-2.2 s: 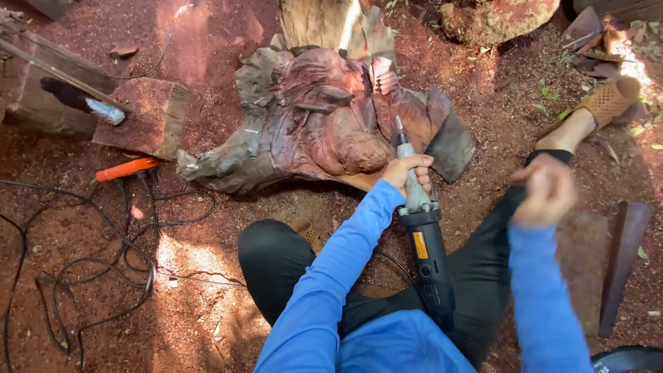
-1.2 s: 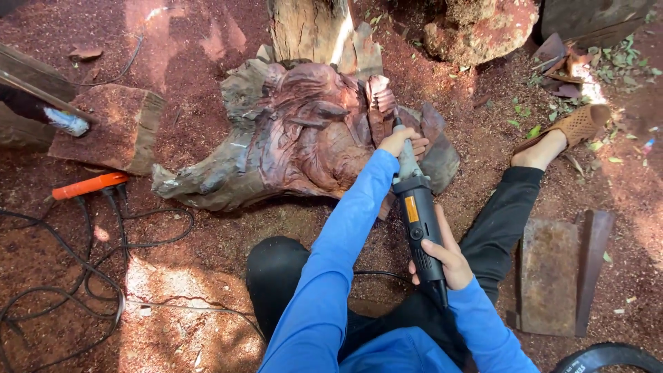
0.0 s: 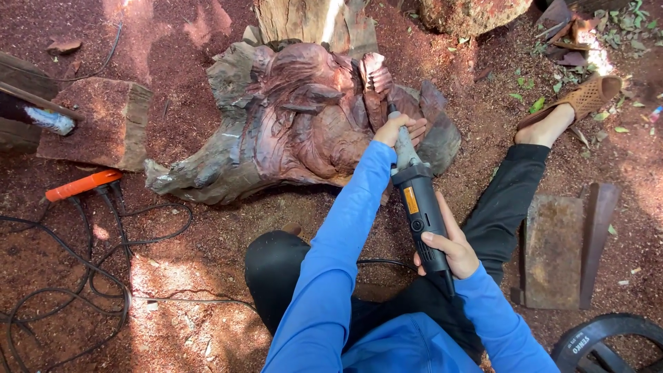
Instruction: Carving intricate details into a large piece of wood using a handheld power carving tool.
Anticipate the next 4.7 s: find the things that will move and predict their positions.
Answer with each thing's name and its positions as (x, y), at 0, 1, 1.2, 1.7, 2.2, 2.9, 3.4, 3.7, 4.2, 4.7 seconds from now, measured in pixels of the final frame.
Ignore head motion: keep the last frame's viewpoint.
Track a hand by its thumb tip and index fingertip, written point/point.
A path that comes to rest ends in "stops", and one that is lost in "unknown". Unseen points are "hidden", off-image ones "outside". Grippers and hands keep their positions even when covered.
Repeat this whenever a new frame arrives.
black and grey corded die grinder: (415, 190) (420, 191) (421, 191) (424, 191) (428, 189) (465, 177) (467, 167) (468, 165) (473, 155) (485, 141)
left hand: (413, 121)/(415, 121) (412, 121)/(405, 125) (413, 122)/(406, 125) (414, 122)/(409, 124) (415, 122)/(411, 126) (427, 107)/(427, 107) (422, 108)/(425, 105) (420, 109)/(423, 107) (421, 106)/(424, 105) (425, 99)/(427, 96)
right hand: (424, 236)/(438, 191) (424, 248)/(441, 185) (427, 247)/(442, 186) (432, 246)/(444, 184) (440, 244)/(448, 182) (505, 231)/(499, 182) (509, 213)/(500, 165) (511, 211)/(501, 163) (524, 196)/(508, 151) (547, 177)/(526, 134)

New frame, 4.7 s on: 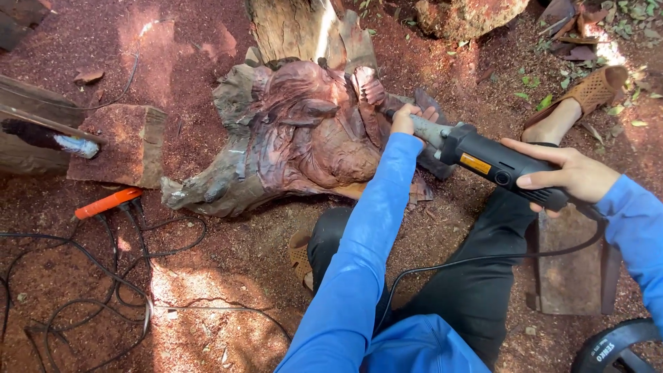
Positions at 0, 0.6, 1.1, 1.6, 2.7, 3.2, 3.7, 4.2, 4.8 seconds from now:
black and grey corded die grinder: (469, 150) (472, 188) (462, 222) (456, 232) (428, 192) (431, 186) (435, 190) (435, 194) (433, 200)
left hand: (413, 110)/(415, 107) (460, 115)/(460, 121) (458, 155)/(457, 155) (454, 164)/(454, 162) (411, 125)/(414, 130) (413, 126)/(414, 130) (416, 133)/(415, 139) (414, 138)/(417, 138) (415, 145)/(419, 144)
right hand: (523, 186)/(502, 143) (500, 254)/(502, 198) unknown

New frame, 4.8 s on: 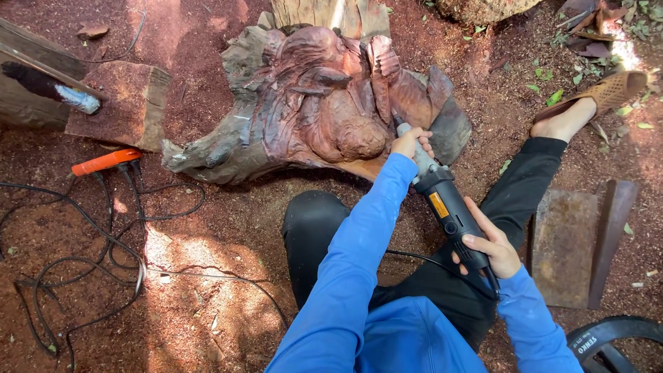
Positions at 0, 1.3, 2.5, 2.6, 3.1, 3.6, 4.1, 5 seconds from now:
black and grey corded die grinder: (438, 190) (419, 206) (416, 208) (416, 208) (460, 208) (431, 170) stops
left hand: (424, 132)/(428, 132) (416, 146)/(413, 150) (415, 150)/(418, 151) (414, 150)/(417, 151) (455, 133)/(456, 141) (438, 116)/(418, 116) (434, 111)/(413, 117) (418, 113)/(416, 123)
right hand: (464, 238)/(468, 198) (430, 255)/(442, 215) (423, 256)/(438, 219) (423, 256)/(438, 218) (476, 263)/(487, 215) (424, 220)/(438, 197) (431, 221)/(439, 200) (439, 222)/(444, 198)

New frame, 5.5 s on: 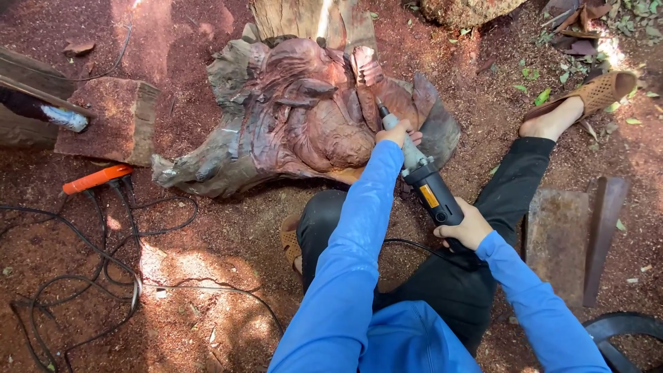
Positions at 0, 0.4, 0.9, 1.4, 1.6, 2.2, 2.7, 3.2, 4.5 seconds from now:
black and grey corded die grinder: (425, 181) (426, 183) (426, 174) (422, 169) (426, 168) (435, 156) (443, 151) (442, 154) (430, 206)
left hand: (408, 128)/(411, 132) (427, 125)/(407, 128) (425, 115)/(401, 120) (427, 109)/(402, 114) (430, 108)/(410, 111) (410, 95)/(408, 99) (409, 99)/(409, 102) (409, 99)/(409, 102) (347, 265)/(342, 265)
right hand: (436, 234)/(440, 207) (431, 236)/(434, 213) (432, 228)/(438, 202) (427, 223)/(437, 199) (426, 222)/(436, 199) (453, 212)/(465, 177) (468, 205)/(478, 169) (465, 207)/(474, 170) (455, 283)/(419, 243)

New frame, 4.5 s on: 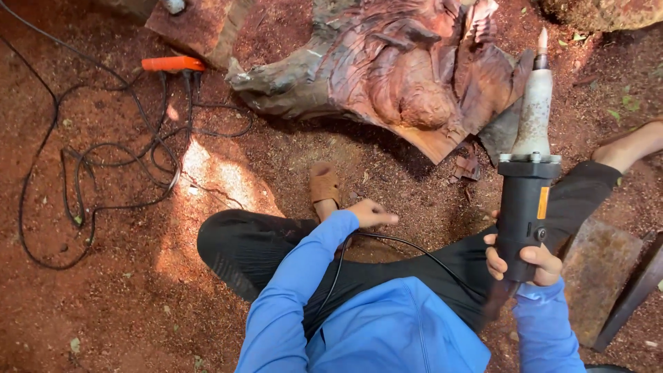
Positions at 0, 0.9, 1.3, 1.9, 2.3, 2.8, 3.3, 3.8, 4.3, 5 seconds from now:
black and grey corded die grinder: (528, 176) (410, 196) (405, 188) (404, 180) (398, 189) (379, 172) (379, 171) (382, 174) (391, 179) (384, 167)
left hand: (395, 221)/(386, 222) (406, 150)/(401, 153) (402, 141)/(401, 145) (404, 131)/(401, 135) (398, 139)/(396, 138) (388, 117)/(386, 124) (387, 123)/(389, 127) (388, 126)/(387, 129) (392, 119)/(399, 118) (387, 111)/(380, 114)
right hand: (527, 257)/(496, 211) (416, 248)/(423, 221) (403, 238)/(419, 209) (400, 232)/(419, 204) (396, 240)/(405, 215) (368, 222)/(377, 211) (365, 219)/(375, 210) (370, 224)/(380, 212) (390, 235)/(410, 187) (379, 219)/(401, 167)

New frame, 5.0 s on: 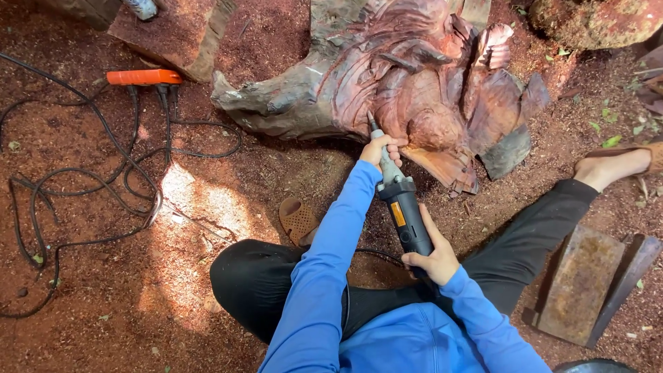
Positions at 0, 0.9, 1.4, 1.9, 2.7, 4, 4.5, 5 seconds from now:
black and grey corded die grinder: (400, 200) (418, 203) (422, 204) (424, 200) (424, 198) (428, 212) (442, 245) (428, 242)
left hand: (397, 139)/(389, 142) (403, 146)/(405, 146) (404, 147)/(407, 146) (405, 143)/(408, 143) (408, 142)/(409, 147) (416, 145)/(421, 143) (435, 182)/(438, 179) (427, 178)/(427, 177)
right hand: (404, 258)/(422, 202) (433, 264)/(440, 206) (439, 266)/(443, 207) (442, 259)/(444, 201) (435, 257)/(442, 201) (433, 272)/(449, 215) outside (463, 267)/(473, 232)

